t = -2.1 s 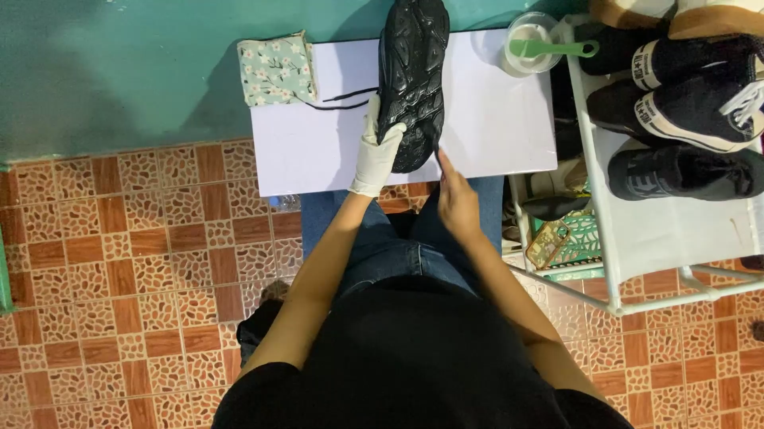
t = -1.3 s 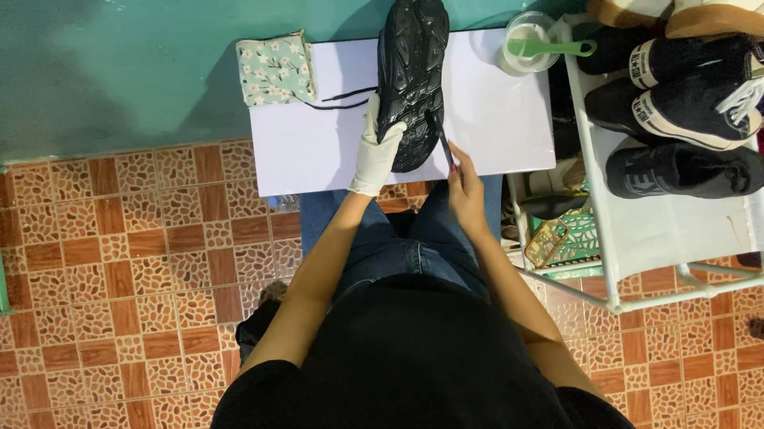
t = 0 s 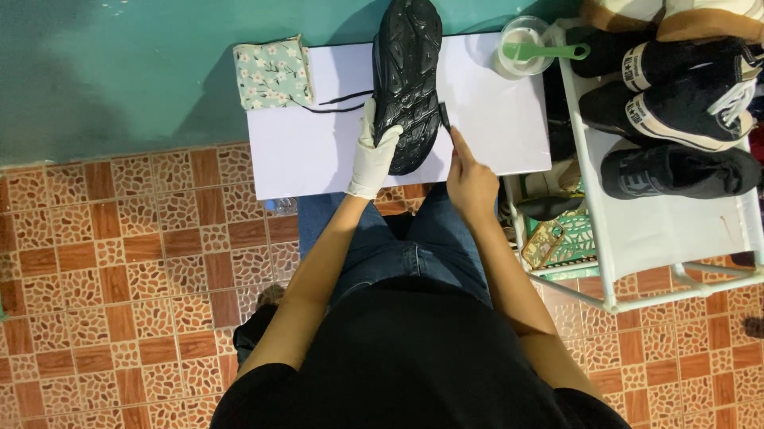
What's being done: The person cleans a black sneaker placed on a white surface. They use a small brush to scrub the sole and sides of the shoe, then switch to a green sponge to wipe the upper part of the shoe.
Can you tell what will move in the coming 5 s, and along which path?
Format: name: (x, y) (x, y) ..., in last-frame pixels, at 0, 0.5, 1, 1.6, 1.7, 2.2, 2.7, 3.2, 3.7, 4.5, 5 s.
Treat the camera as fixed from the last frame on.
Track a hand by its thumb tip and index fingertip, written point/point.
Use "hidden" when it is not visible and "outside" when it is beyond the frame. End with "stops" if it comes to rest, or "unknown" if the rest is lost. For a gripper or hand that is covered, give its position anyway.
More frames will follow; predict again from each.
small black brush: (448, 125) (443, 128) (433, 146) (435, 133) (432, 145) (436, 83) (419, 121) (411, 148) (409, 130) (404, 144) (391, 124)
left hand: (404, 134)/(373, 99) (403, 135)/(372, 102) (403, 133)/(371, 100) (405, 135)/(373, 101) (406, 135)/(373, 101) (398, 135)/(368, 98) (404, 136)/(373, 104) (403, 127)/(369, 106) (392, 129)/(375, 107) (363, 122)/(363, 99) (381, 142)/(377, 119)
right hand: (456, 156)/(452, 128) (453, 163)/(447, 129) (448, 180)/(440, 147) (445, 166)/(441, 133) (446, 180)/(440, 147) (447, 116)/(443, 81) (435, 156)/(424, 124) (423, 183)/(414, 152) (427, 162)/(412, 129) (420, 174)/(406, 143) (411, 156)/(394, 124)

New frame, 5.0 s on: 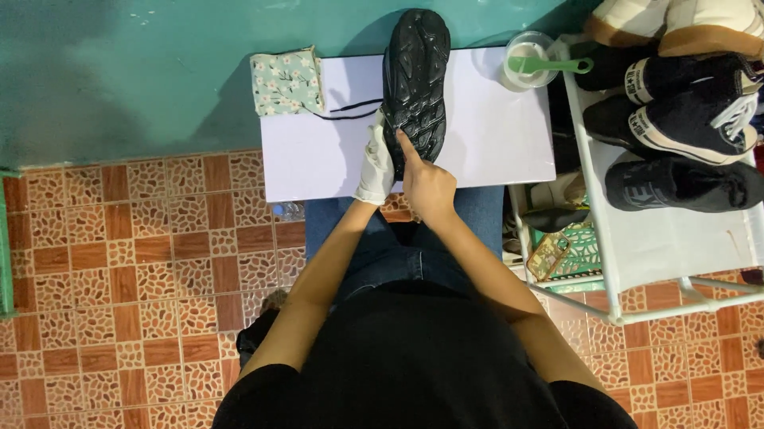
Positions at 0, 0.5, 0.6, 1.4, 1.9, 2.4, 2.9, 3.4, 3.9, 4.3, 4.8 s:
small black brush: (395, 127) (412, 161) (428, 150) (423, 159) (422, 159) (422, 170) (428, 171) (448, 148) (418, 185) (428, 181) (447, 162)
left hand: (385, 147)/(382, 124) (402, 139)/(398, 120) (403, 139)/(399, 123) (404, 132)/(396, 118) (407, 124)/(385, 109) (411, 130)/(385, 107) (414, 130)/(392, 113) (411, 135)/(395, 122) stops
right hand: (414, 159)/(399, 128) (429, 193)/(415, 163) (440, 182)/(430, 152) (439, 185)/(427, 162) (437, 190)/(426, 162) (435, 197)/(424, 172) (443, 201)/(431, 174) (459, 180)/(453, 153) (434, 215)/(420, 189) (445, 208)/(432, 183) (468, 192)/(454, 166)

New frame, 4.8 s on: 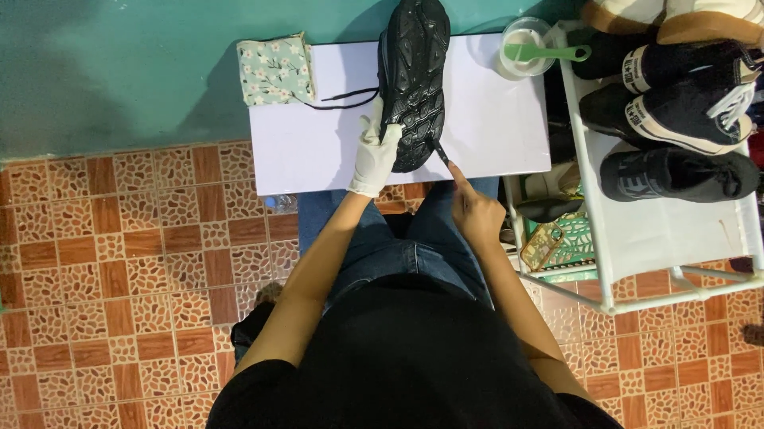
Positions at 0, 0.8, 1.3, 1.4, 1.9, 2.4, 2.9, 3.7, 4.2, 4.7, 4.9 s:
small black brush: (443, 157) (433, 165) (413, 175) (415, 170) (416, 159) (443, 152) (449, 144) (442, 144) (442, 131) stops
left hand: (402, 127)/(390, 119) (410, 126)/(394, 109) (411, 128)/(382, 122) (391, 137)/(385, 126) (394, 137)/(381, 128) (397, 132)/(389, 142) (401, 146)/(399, 135) (402, 144)/(402, 132) (405, 140)/(405, 129) (403, 130)/(403, 119) (404, 129)/(401, 121)
right hand: (464, 188)/(450, 161) (453, 191)/(439, 166) (432, 198)/(416, 174) (434, 195)/(416, 171) (434, 185)/(417, 159) (456, 181)/(448, 154) (464, 173)/(457, 146) (454, 173)/(446, 145) (455, 159)/(448, 131) stops

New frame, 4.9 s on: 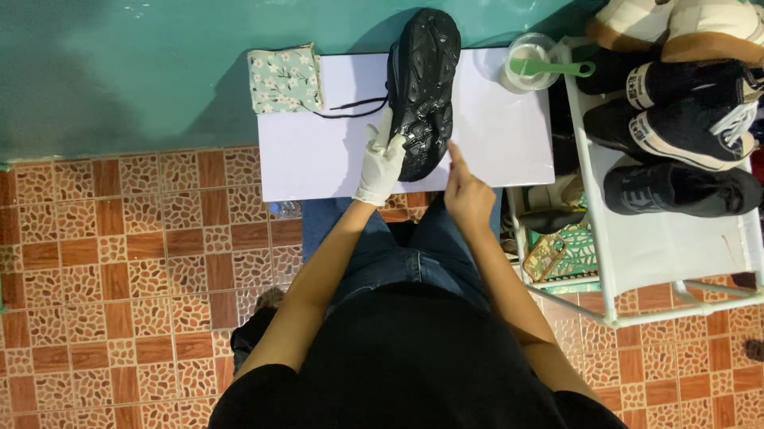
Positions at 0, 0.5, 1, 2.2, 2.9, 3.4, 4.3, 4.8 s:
small black brush: (446, 141) (463, 136) (453, 153) (434, 179) (429, 185) stops
left hand: (408, 136)/(406, 128) (417, 135)/(397, 119) (421, 139)/(399, 124) (412, 140)/(391, 126) (422, 137)/(393, 123) (427, 137)/(401, 123) (423, 140)/(397, 123) (421, 135)/(394, 121)
right hand: (454, 169)/(450, 142) (473, 168)/(470, 140) (465, 186)/(458, 160) (452, 207)/(439, 185) (450, 213)/(436, 190) (445, 208)/(431, 190) (450, 203)/(436, 183) (451, 204)/(432, 187)

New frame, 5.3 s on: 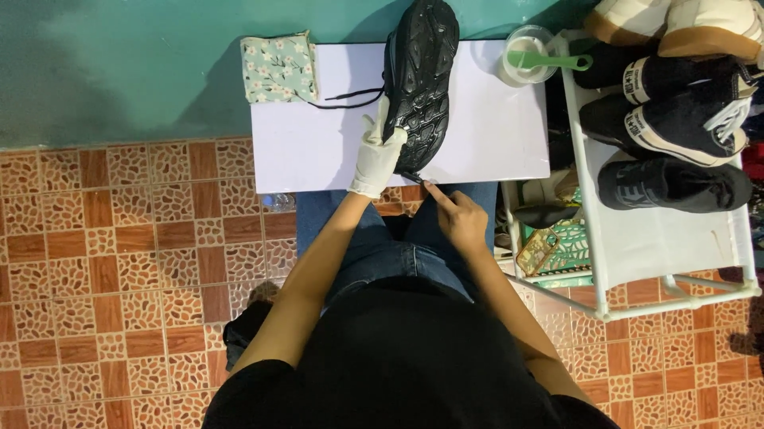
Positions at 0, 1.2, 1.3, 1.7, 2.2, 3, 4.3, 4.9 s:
black sneaker with chunky sole: (419, 86) (420, 88) (419, 85) (420, 86) (419, 84) (425, 85) (409, 99) (429, 110)
small black brush: (419, 180) (411, 183) (413, 181) (410, 183) (410, 184) (411, 206) (429, 169) (416, 180)
left hand: (398, 134)/(387, 114) (399, 137)/(390, 101) (414, 131)/(395, 111) (401, 131)/(395, 123) (398, 135)/(387, 100) (428, 125)/(404, 104) (372, 125)/(385, 132) (394, 167)/(380, 142)
right hand: (444, 196)/(424, 184) (439, 200)/(418, 189) (440, 198)/(419, 186) (437, 200)/(415, 187) (438, 202)/(419, 190) (429, 215)/(426, 197) (430, 169)/(441, 177) (419, 180)/(438, 183)

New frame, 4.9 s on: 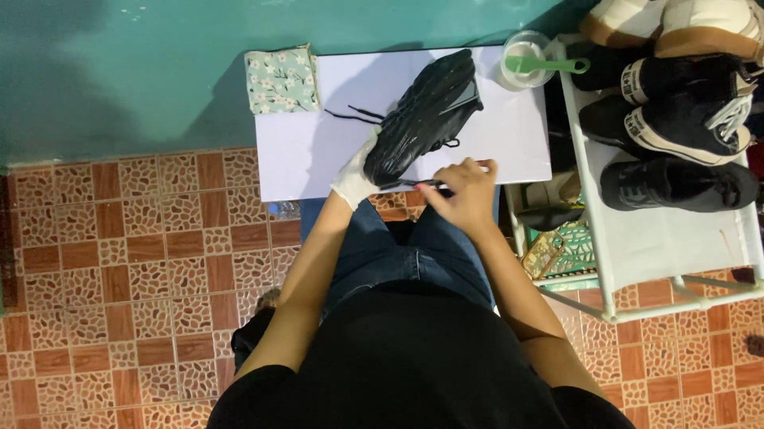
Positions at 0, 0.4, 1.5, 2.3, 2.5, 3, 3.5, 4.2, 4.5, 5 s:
small black brush: (413, 184) (410, 186) (440, 162) (444, 161) (422, 176) (445, 160) (453, 151) (488, 126) (451, 152) (453, 151)
left hand: (392, 172)/(378, 148) (378, 140)/(382, 130) (383, 135)/(388, 125) (384, 132)/(390, 122) (386, 133)/(392, 122) (385, 132)/(391, 121) (384, 133)/(391, 122) (383, 134)/(390, 123) (384, 135)/(390, 123) (384, 140)/(389, 132)
right hand: (415, 183)/(435, 186) (405, 183)/(426, 185) (444, 165)/(460, 175) (448, 161)/(465, 173) (427, 175)/(445, 186) (449, 166)/(464, 174) (466, 152)/(465, 175) (501, 135)/(497, 156) (458, 156)/(462, 179) (463, 158)/(465, 176)

